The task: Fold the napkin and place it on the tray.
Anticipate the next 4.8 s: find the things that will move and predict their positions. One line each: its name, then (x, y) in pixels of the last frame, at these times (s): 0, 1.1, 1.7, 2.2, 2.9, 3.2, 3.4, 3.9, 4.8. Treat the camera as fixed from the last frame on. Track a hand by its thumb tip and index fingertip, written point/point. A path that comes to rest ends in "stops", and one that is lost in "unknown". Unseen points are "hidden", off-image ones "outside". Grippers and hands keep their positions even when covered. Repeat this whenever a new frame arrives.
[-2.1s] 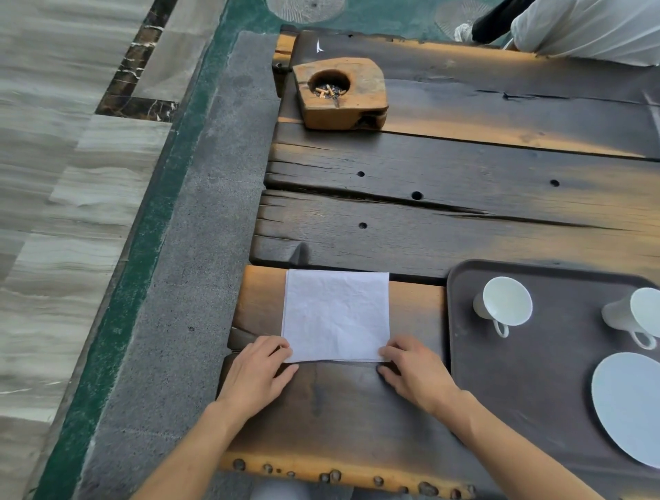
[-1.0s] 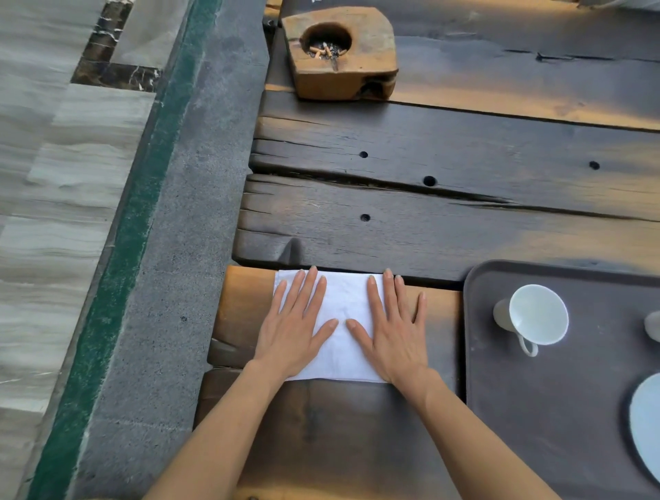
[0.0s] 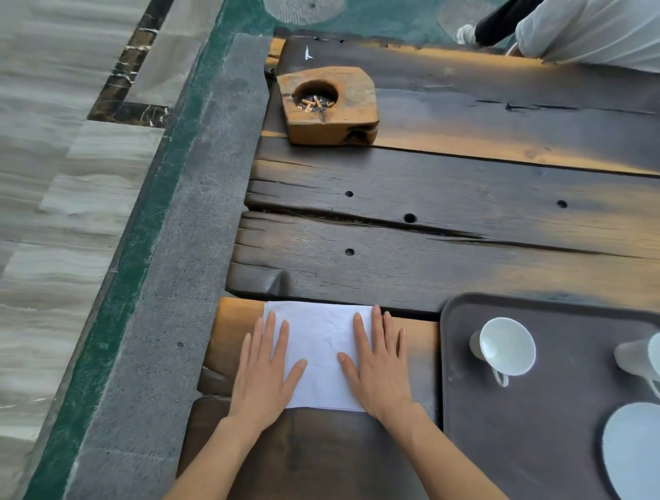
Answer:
white napkin: (322, 355) (327, 366) (349, 452) outside (513, 463) (521, 456) (528, 456) (532, 453) (521, 445)
left hand: (300, 361)/(281, 322) (276, 359)/(275, 363) (282, 440)/(283, 433) (357, 499)/(355, 493) (447, 454)/(450, 443) (460, 444)/(457, 437) (466, 442)/(454, 432) (470, 438)/(456, 426) (497, 499)/(485, 428)
right hand: (342, 351)/(362, 314) (382, 354)/(378, 362) (420, 450)/(418, 453) outside (578, 469)/(577, 473) (594, 472)/(597, 480) (608, 471)/(611, 483) (607, 464)/(613, 478) outside/(537, 431)

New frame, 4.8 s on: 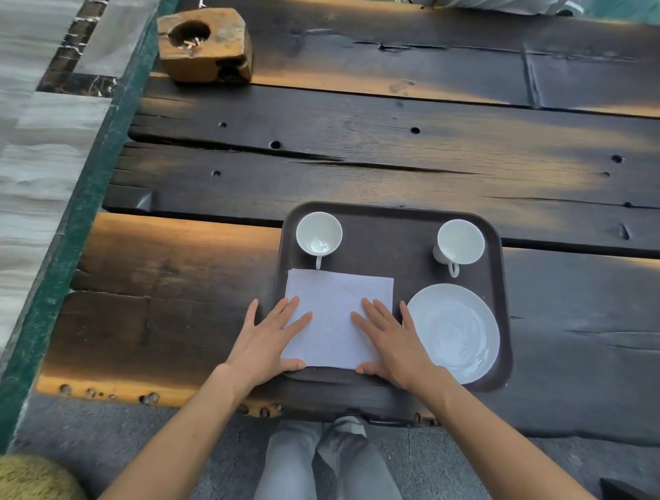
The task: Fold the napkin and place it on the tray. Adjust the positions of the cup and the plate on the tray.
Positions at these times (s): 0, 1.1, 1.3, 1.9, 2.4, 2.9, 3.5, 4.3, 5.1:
white cup: (320, 236) (320, 235) (332, 234) (349, 232) stops
left hand: (307, 357)/(308, 307) (302, 240)/(304, 224) (314, 240)/(317, 223) (331, 239)/(334, 219) (332, 237)/(333, 217) (318, 240)/(315, 226) (419, 248)/(415, 228) (446, 252)/(448, 231) (438, 252)/(442, 233)
right hand: (357, 365)/(354, 309) (313, 261)/(335, 220) (328, 261)/(348, 221) (343, 255)/(365, 218) (342, 254)/(364, 219) (346, 257)/(385, 219) (466, 243)/(485, 219) (455, 260)/(486, 225) (445, 267)/(469, 227)

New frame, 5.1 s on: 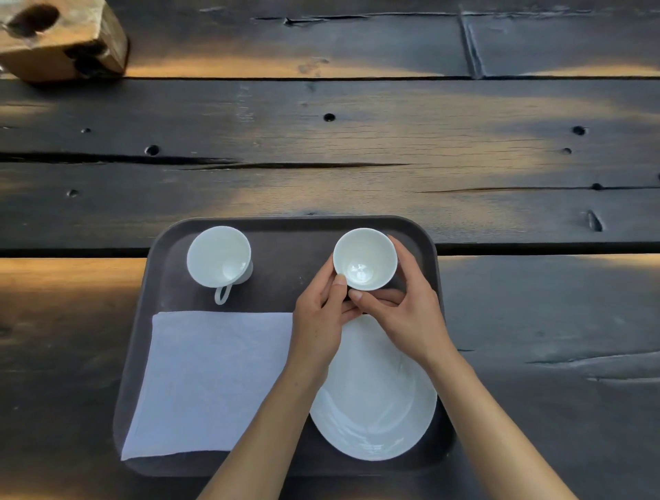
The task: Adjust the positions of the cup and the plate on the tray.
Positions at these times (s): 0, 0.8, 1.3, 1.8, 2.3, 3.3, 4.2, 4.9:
white cup: (365, 260) (340, 255) (335, 255) stops
left hand: (341, 276)/(346, 249) (315, 272)/(322, 244) (310, 271)/(316, 243) (309, 274)/(315, 245) (309, 272)/(314, 247) (213, 293)/(183, 279) (243, 280)/(185, 248) (240, 299)/(162, 262)
right hand: (353, 295)/(382, 238) (326, 290)/(354, 233) (320, 290)/(348, 235) (320, 293)/(346, 238) (318, 293)/(345, 239) (309, 296)/(368, 233) (317, 285)/(367, 241) (299, 300)/(387, 245)

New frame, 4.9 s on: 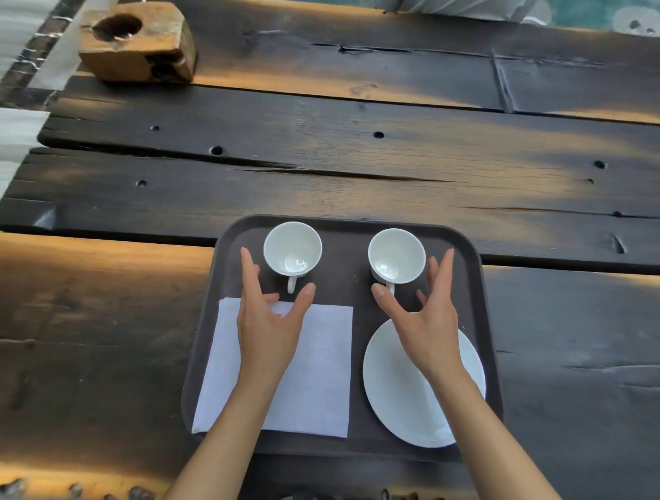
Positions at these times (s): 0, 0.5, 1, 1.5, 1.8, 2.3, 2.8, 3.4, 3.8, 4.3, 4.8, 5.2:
left hand: (312, 288)/(244, 248) (273, 390)/(265, 348) (252, 416)/(257, 361) (251, 414)/(257, 364) (247, 434)/(250, 381) (243, 430)/(247, 383) (249, 423)/(247, 380) (222, 376)/(212, 354) (214, 377)/(207, 347) (281, 387)/(265, 329) (290, 389)/(278, 327) (288, 379)/(285, 340)
right hand: (375, 289)/(452, 247) (325, 377)/(350, 321) (258, 408)/(270, 348) (269, 407)/(292, 346) (301, 421)/(335, 374) (335, 398)/(345, 372) (340, 407)/(353, 374) (336, 406)/(348, 372) (339, 410)/(348, 379) (329, 410)/(335, 383) (262, 377)/(295, 325) (327, 375)/(346, 336)

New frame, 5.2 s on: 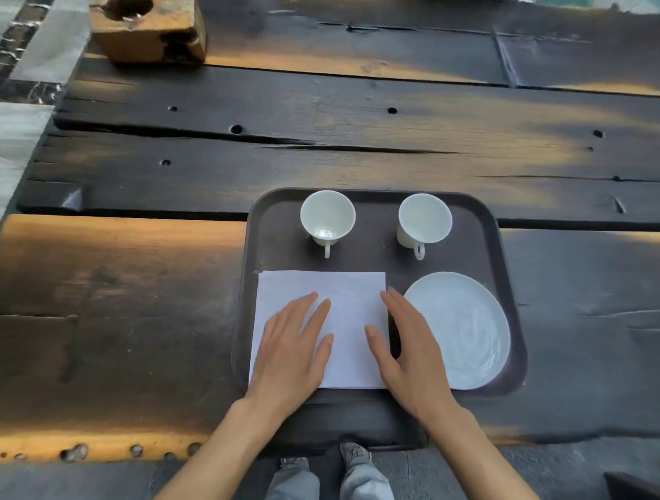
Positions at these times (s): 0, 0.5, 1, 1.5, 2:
left hand: (331, 336)/(324, 301) (406, 341)/(412, 348) (395, 326)/(399, 330) (395, 328)/(401, 329) (398, 323)/(400, 346)
right hand: (371, 327)/(383, 292) (512, 315)/(505, 302) (519, 323)/(528, 334) (517, 318)/(529, 330) (516, 312)/(523, 330)

